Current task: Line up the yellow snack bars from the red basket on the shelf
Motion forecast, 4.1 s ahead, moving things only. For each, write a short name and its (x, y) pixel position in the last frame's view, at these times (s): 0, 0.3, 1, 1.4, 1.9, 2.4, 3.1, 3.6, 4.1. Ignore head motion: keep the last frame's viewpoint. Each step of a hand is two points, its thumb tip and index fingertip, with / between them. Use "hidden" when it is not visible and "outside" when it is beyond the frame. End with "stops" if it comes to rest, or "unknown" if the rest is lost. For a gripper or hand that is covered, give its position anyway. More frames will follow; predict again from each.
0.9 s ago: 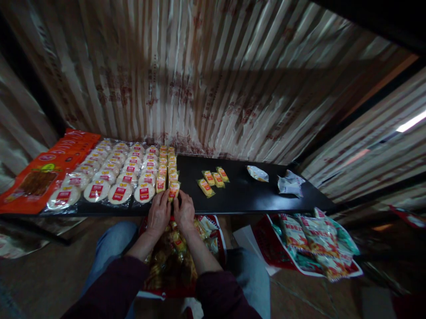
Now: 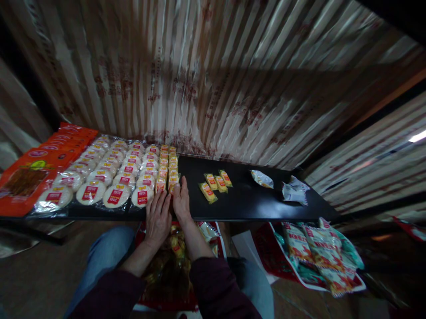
left hand: (167, 210)/(172, 195) (166, 211)/(171, 194) (165, 210)/(171, 194) (165, 213)/(170, 195) (168, 215)/(169, 199) (165, 264)/(169, 250) (165, 255)/(166, 238) (166, 251)/(167, 234) (166, 244)/(165, 232)
right hand: (178, 184)/(182, 178) (176, 184)/(179, 177) (174, 185)/(178, 177) (179, 189)/(183, 182) (179, 206)/(181, 196) (180, 252)/(177, 243) (175, 256)/(175, 239) (177, 247)/(177, 234) (176, 247)/(175, 233)

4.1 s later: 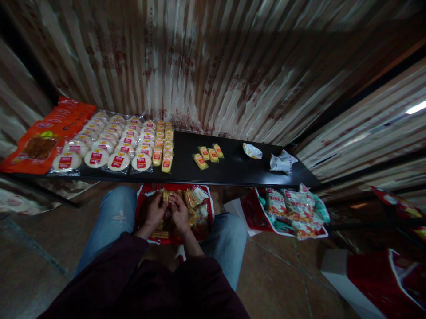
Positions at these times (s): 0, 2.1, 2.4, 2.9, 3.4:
yellow snack bar with red label: (166, 198) (173, 205) (173, 200) (176, 200) (180, 198)
left hand: (165, 202)/(164, 194) (173, 203)/(172, 199) (172, 201)/(170, 197) (173, 201)/(172, 196) (177, 201)/(175, 198)

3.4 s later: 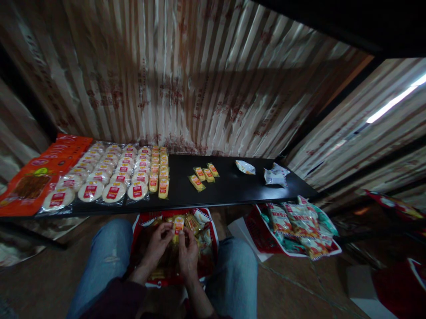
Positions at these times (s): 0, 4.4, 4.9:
yellow snack bar with red label: (178, 226) (170, 153) (170, 153)

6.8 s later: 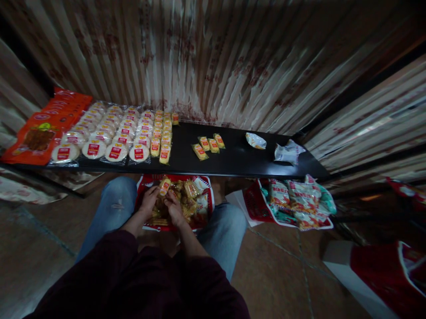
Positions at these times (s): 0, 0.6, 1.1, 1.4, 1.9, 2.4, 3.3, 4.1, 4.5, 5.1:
yellow snack bar with red label: (164, 187) (166, 195) (164, 191) (164, 194) (170, 196) (164, 202) (158, 204) (160, 201) (166, 203) (170, 203)
left hand: (161, 189)/(161, 188) (163, 190)/(163, 191) (160, 189)/(160, 185) (161, 192)/(161, 188) (162, 203)/(165, 196) (161, 210)/(161, 201) (155, 210)/(156, 201) (156, 208)/(157, 197) (161, 208)/(164, 199) (162, 206)/(166, 199)
right hand: (164, 200)/(164, 191) (175, 192)/(174, 192) (171, 196)/(171, 193) (169, 200)/(171, 197) (171, 205)/(175, 200) (166, 211)/(166, 205) (167, 211)/(166, 203) (166, 211)/(165, 204) (165, 210)/(166, 205) (171, 207)/(173, 198)

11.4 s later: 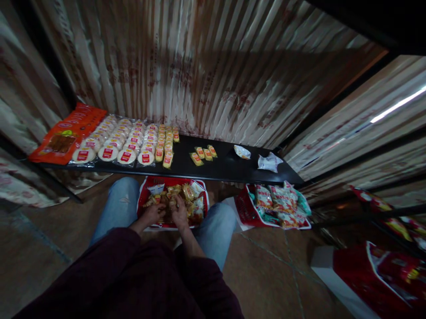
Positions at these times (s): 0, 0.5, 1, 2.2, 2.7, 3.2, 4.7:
right hand: (173, 205)/(174, 197) (179, 215)/(182, 217) unknown

